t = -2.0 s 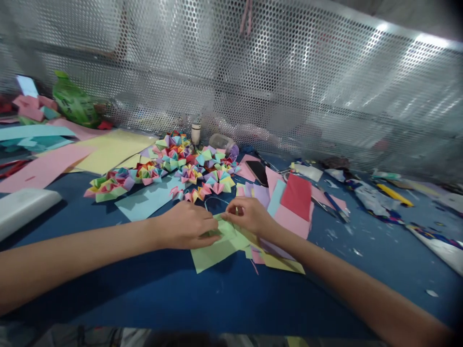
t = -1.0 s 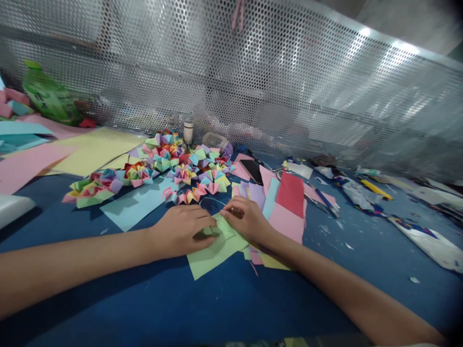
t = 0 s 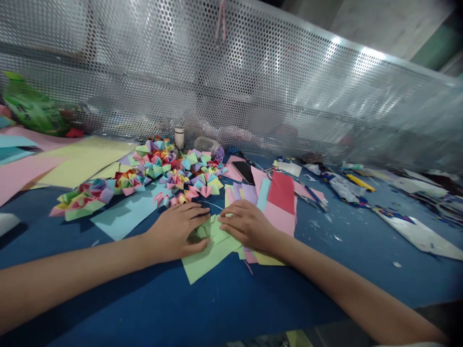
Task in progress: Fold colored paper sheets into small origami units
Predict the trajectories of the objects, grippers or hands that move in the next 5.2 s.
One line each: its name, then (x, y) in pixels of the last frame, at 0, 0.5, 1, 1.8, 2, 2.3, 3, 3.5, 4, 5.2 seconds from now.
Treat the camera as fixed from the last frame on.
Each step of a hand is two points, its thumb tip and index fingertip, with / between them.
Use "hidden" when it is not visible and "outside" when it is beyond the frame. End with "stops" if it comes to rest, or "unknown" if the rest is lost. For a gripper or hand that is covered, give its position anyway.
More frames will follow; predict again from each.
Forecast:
left hand: (208, 239)/(211, 217) (208, 239)/(211, 219) (210, 239)/(212, 219) (209, 238)/(207, 223) (208, 237)/(201, 233) (207, 233)/(207, 225) (206, 231)/(208, 226) (206, 232)/(208, 226) (204, 230)/(203, 227) unknown
right hand: (222, 228)/(217, 223) (222, 228)/(215, 224) (221, 226)/(213, 221) (223, 224)/(213, 216) (222, 223)/(213, 213) (217, 219)/(216, 215) (215, 218)/(214, 218) (214, 222)/(212, 219) (221, 224)/(215, 227) (229, 232)/(216, 232)

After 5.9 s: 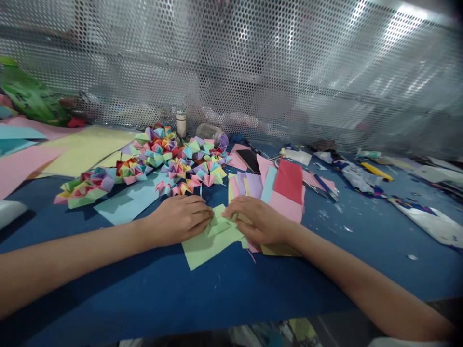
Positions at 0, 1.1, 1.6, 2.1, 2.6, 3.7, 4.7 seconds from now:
small light green folded paper: (218, 222) (226, 204) (222, 206) (219, 222) (221, 222) (220, 220) (224, 223)
left hand: (209, 222)/(213, 216) (208, 218)/(216, 193) (204, 215)/(210, 210) (205, 233)/(218, 230) (206, 239)/(219, 232) stops
right hand: (236, 223)/(226, 221) (237, 196)/(240, 192) (237, 210)/(227, 208) (233, 233)/(224, 233) (231, 236)/(227, 237) (224, 221)/(225, 218) (243, 227)/(232, 227)

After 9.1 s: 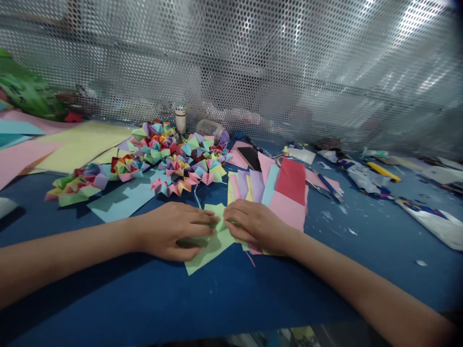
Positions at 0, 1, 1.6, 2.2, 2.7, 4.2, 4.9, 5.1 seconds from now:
right hand: (228, 225)/(225, 225) (227, 233)/(222, 234) (220, 230)/(219, 228) (217, 222)/(223, 224) (221, 224)/(225, 218) (243, 208)/(224, 201) (235, 219)/(223, 224) (232, 230)/(220, 234)

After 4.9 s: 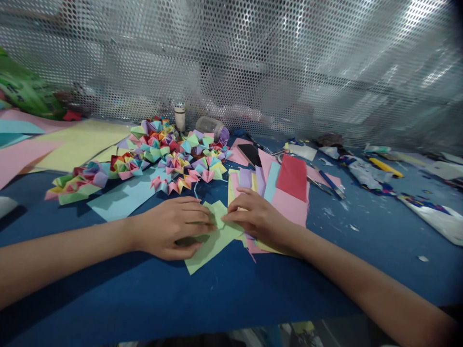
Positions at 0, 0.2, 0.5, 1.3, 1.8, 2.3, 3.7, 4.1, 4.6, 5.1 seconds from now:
left hand: (199, 244)/(221, 235) (199, 245)/(219, 238) (198, 247)/(216, 243) (195, 250)/(211, 248) (194, 248)/(210, 247) (194, 247)/(209, 247) (194, 251)/(211, 247) (193, 248)/(213, 246) (195, 250)/(218, 246) (196, 248)/(220, 240)
right hand: (235, 216)/(223, 222) (233, 227)/(220, 232) (232, 230)/(223, 236) (226, 235)/(225, 235) (220, 229)/(225, 229) (217, 229)/(225, 229) (218, 225)/(226, 212) (228, 216)/(232, 204) (227, 224)/(232, 221) (240, 214)/(224, 212)

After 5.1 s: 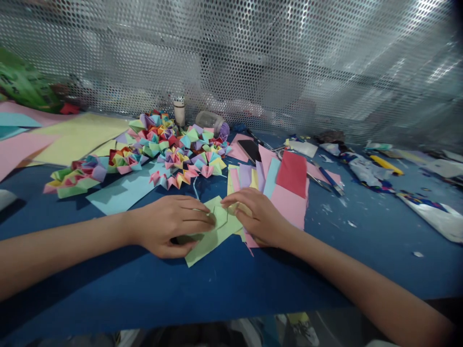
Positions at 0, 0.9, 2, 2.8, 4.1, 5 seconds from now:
right hand: (240, 209)/(223, 206) (241, 231)/(225, 238) (222, 221)/(225, 221) (219, 219)/(224, 221) (237, 191)/(238, 189) (227, 216)/(235, 205)

